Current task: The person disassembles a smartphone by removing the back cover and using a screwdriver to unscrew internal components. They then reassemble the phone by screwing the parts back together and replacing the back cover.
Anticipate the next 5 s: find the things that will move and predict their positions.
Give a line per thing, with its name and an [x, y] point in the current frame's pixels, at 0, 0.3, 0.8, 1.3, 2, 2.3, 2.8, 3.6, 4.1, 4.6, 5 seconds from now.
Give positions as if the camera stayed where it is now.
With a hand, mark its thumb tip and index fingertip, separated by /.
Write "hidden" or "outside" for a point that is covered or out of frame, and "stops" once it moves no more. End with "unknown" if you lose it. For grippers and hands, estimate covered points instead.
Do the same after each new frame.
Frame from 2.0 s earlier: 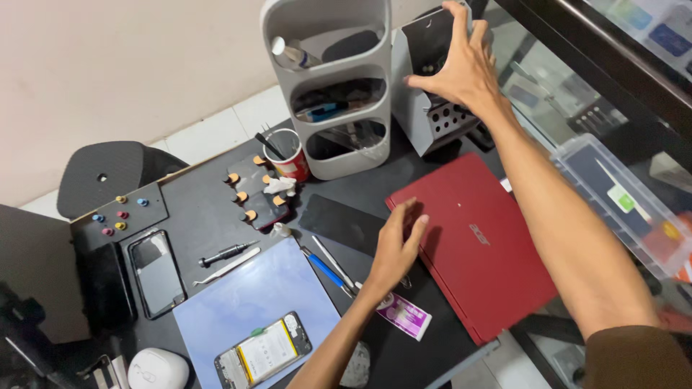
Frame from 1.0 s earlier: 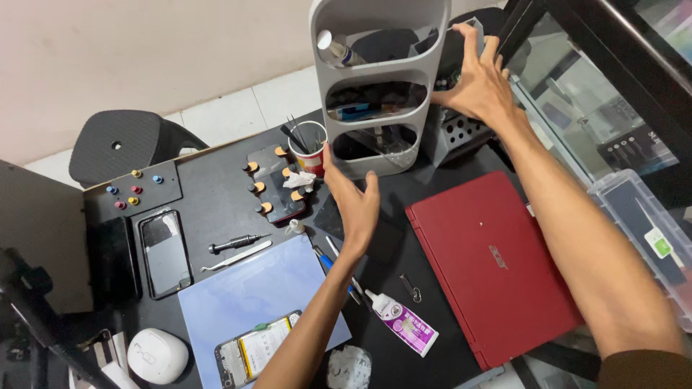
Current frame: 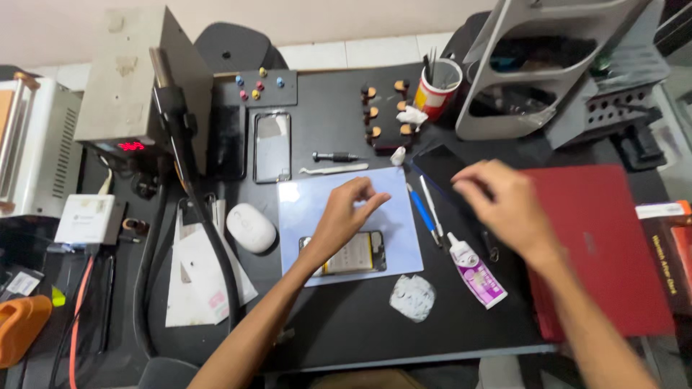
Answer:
opened smartphone with exposed battery: [344, 253] [341, 243] [339, 248] [329, 239] stops
black precision screwdriver: [337, 157] [337, 157] [330, 149] [403, 213] [395, 208] [391, 207] [382, 207] [380, 206] [378, 206] [376, 207] [376, 212]
left hand: [388, 197]/[372, 199] [347, 267]/[334, 220] [335, 271]/[333, 226] [341, 268]/[332, 219] [363, 260]/[352, 216] [363, 260]/[352, 216] [363, 259]/[352, 216] [363, 259]/[352, 215] [359, 234]/[353, 212] [352, 225]/[355, 210] [352, 226]/[356, 212]
right hand: [463, 186]/[464, 177] [434, 199]/[435, 190] [340, 158]/[325, 139] [387, 222]/[402, 193] [382, 217]/[402, 202] [380, 217]/[398, 202] [370, 213]/[379, 200] [379, 214]/[386, 202] [379, 210]/[382, 200] [378, 212]/[380, 203] [367, 217]/[376, 206]

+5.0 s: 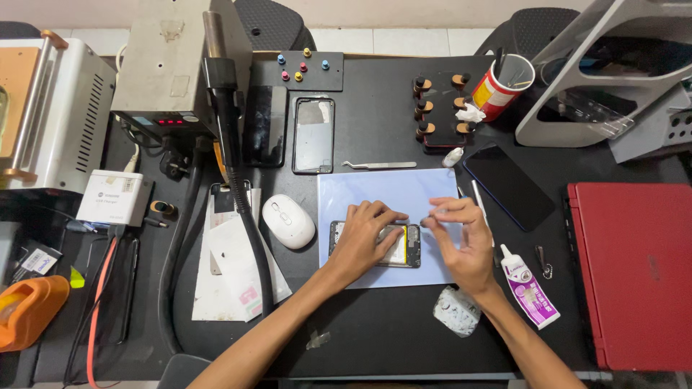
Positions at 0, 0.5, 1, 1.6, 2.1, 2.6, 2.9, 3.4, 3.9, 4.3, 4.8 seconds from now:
black precision screwdriver: [429, 220] [438, 212] [438, 213] [437, 215] [436, 225] [441, 229] [440, 229] [427, 231] stops
left hand: [402, 233]/[406, 218] [404, 236]/[406, 219] [405, 238]/[402, 232] [303, 155]/[309, 148] [394, 235]/[390, 203] [404, 270]/[408, 231] stops
right hand: [425, 225]/[439, 215] [446, 217]/[459, 206] [451, 213]/[470, 204] [451, 214]/[472, 205] [441, 231]/[455, 219] [445, 236]/[458, 226] [444, 236]/[457, 225] [425, 234]/[439, 229] [424, 238]/[439, 231] [432, 234]/[440, 225] [428, 233]/[444, 225]

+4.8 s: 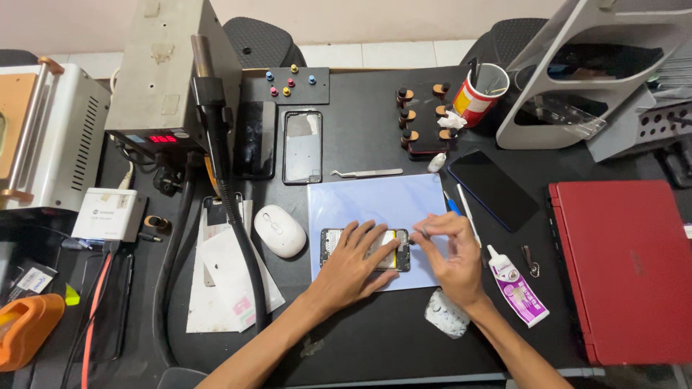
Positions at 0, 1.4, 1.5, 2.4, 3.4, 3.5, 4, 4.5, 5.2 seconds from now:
black precision screwdriver: [416, 236] [414, 236] [417, 234] [418, 227] [405, 219] [403, 216] [408, 215] [401, 215] [401, 217]
left hand: [395, 275]/[395, 240] [390, 259]/[396, 239] [391, 259]/[395, 238] [301, 172]/[304, 165] [383, 275]/[385, 237] stops
right hand: [415, 236]/[428, 227] [421, 242]/[425, 230] [427, 238]/[433, 227] [427, 229]/[439, 218] [400, 220]/[412, 213] [402, 215]/[410, 208] [398, 223]/[414, 211] [406, 219]/[409, 209] [402, 220]/[409, 209]

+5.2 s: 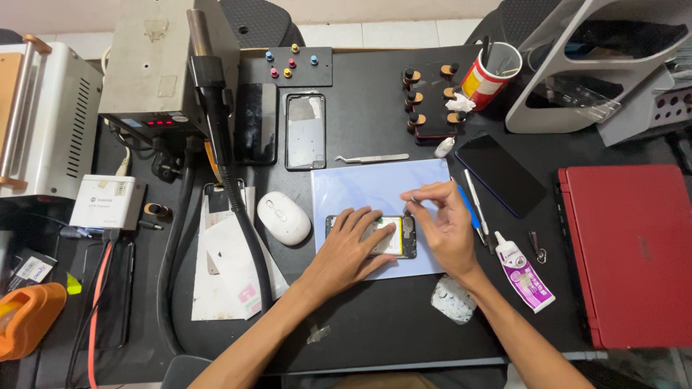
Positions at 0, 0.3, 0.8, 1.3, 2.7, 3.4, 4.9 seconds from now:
black precision screwdriver: [410, 204] [409, 205] [412, 206] [434, 219] [422, 243] [418, 233] [415, 239]
left hand: [393, 261]/[390, 226] [394, 258]/[390, 226] [367, 228]/[367, 218] [311, 151]/[301, 141] [391, 263]/[396, 227] [391, 261]/[395, 227] [397, 263]/[396, 228]
right hand: [411, 207]/[418, 196] [414, 206]/[416, 196] [429, 204]/[438, 191] [444, 221]/[456, 208] [414, 244]/[435, 241] [417, 239]/[429, 231] [420, 248]/[423, 239]

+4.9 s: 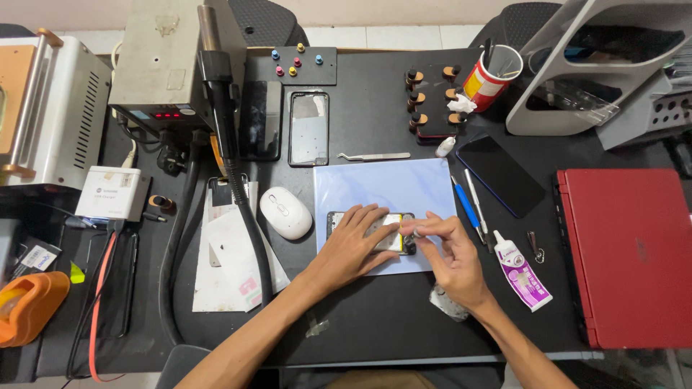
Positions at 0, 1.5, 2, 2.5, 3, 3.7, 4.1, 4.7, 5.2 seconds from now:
black precision screwdriver: [414, 234] [441, 223] [423, 238] [422, 240] [421, 244] [415, 253] stops
left hand: [396, 258]/[395, 224] [328, 170]/[326, 164] [333, 161]/[332, 151] [388, 261]/[396, 218] [388, 258]/[394, 224] stops
right hand: [418, 244]/[422, 234] [455, 225]/[472, 215] [430, 245]/[440, 234] [426, 248]/[435, 238] [426, 252]/[436, 242] [408, 258]/[420, 255] [413, 253]/[430, 242] [411, 253]/[431, 245] [412, 259]/[428, 248]

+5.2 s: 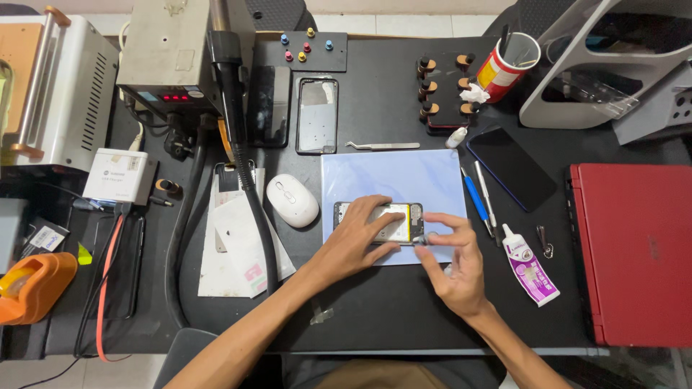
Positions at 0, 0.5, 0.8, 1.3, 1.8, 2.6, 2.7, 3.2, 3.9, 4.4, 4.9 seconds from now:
opened smartphone with exposed battery: [378, 224] [378, 221] [378, 221] [379, 223] [381, 225] [384, 228] [381, 226] [325, 180] [359, 208] [360, 211] [363, 215]
black precision screwdriver: [424, 241] [424, 236] [423, 239] [433, 233] [466, 219] [482, 215] [489, 216] [461, 233] [399, 238] [401, 251] [402, 253]
left hand: [396, 248]/[398, 215] [405, 251]/[408, 227] [405, 254]/[406, 234] [408, 255]/[407, 236] [327, 142]/[328, 137] [373, 254]/[398, 215] [371, 252]/[394, 214] [297, 178]/[338, 171] [331, 198]/[367, 202] [335, 198]/[371, 205] [338, 202]/[373, 208]
right hand: [420, 252]/[436, 241] [427, 249]/[438, 237] [420, 252]/[438, 237] [442, 240]/[453, 229] [480, 220]/[501, 213] [500, 210]/[523, 202] [502, 210]/[525, 200] [439, 238]/[437, 214] [402, 247]/[355, 215] [408, 254]/[374, 204] [408, 250]/[387, 208]

